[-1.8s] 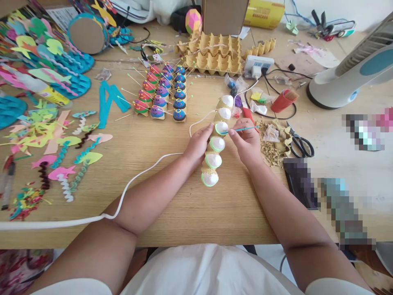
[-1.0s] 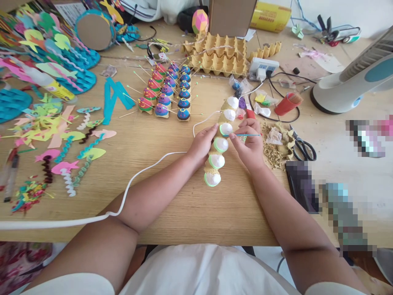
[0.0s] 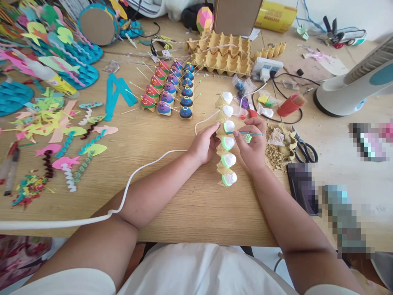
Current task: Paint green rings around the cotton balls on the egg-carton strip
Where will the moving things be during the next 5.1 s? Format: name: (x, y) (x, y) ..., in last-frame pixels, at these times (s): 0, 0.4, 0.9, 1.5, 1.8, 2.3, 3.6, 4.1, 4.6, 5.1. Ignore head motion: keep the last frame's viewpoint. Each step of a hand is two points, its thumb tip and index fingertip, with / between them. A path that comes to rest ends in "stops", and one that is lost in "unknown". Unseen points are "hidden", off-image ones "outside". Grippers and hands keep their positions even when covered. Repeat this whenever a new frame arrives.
left hand: (222, 118)/(224, 125) (226, 121)/(226, 126) (227, 122)/(227, 127) (227, 123)/(226, 128) (227, 123)/(227, 129) (230, 123)/(228, 130) (229, 126)/(227, 133) (230, 126)/(227, 133) (230, 125)/(228, 134) (229, 127)/(225, 137)

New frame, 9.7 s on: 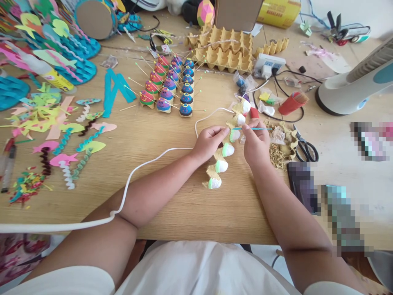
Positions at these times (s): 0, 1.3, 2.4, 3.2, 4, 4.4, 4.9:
egg-carton strip with white cotton balls: (230, 141) (228, 140) (228, 138) (223, 134) stops
left hand: (232, 126)/(230, 136) (230, 125)/(227, 135) (228, 123)/(227, 131) (221, 119)/(225, 123) (224, 117)/(224, 126) (219, 120)/(224, 123) (218, 122)/(226, 123)
right hand: (243, 124)/(247, 129) (239, 127)/(241, 127) (244, 124)/(245, 128) (235, 128)/(236, 132) (231, 129)/(233, 133) stops

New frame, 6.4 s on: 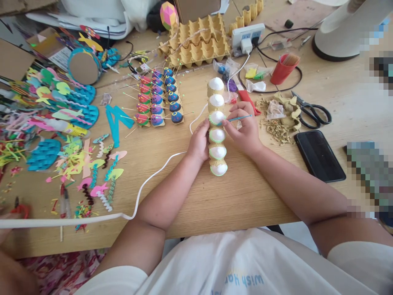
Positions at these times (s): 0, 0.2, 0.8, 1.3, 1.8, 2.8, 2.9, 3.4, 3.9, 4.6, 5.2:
left hand: (205, 113)/(211, 114) (205, 113)/(211, 113) (204, 112)/(211, 112) (204, 113)/(211, 112) (206, 114)/(214, 114) (208, 114)/(216, 116) (208, 114)/(216, 116) (207, 114)/(217, 117) (208, 113)/(217, 118) (208, 112)/(216, 124) (206, 112)/(215, 122)

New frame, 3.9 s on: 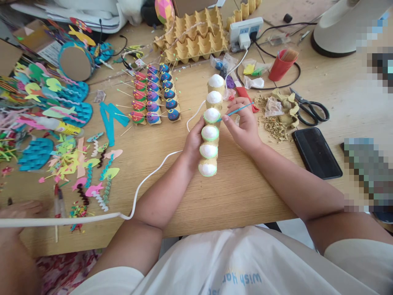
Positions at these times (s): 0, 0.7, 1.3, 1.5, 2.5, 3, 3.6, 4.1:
left hand: (205, 110)/(214, 115) (205, 109)/(213, 121) (203, 109)/(213, 120) (201, 110)/(211, 122) stops

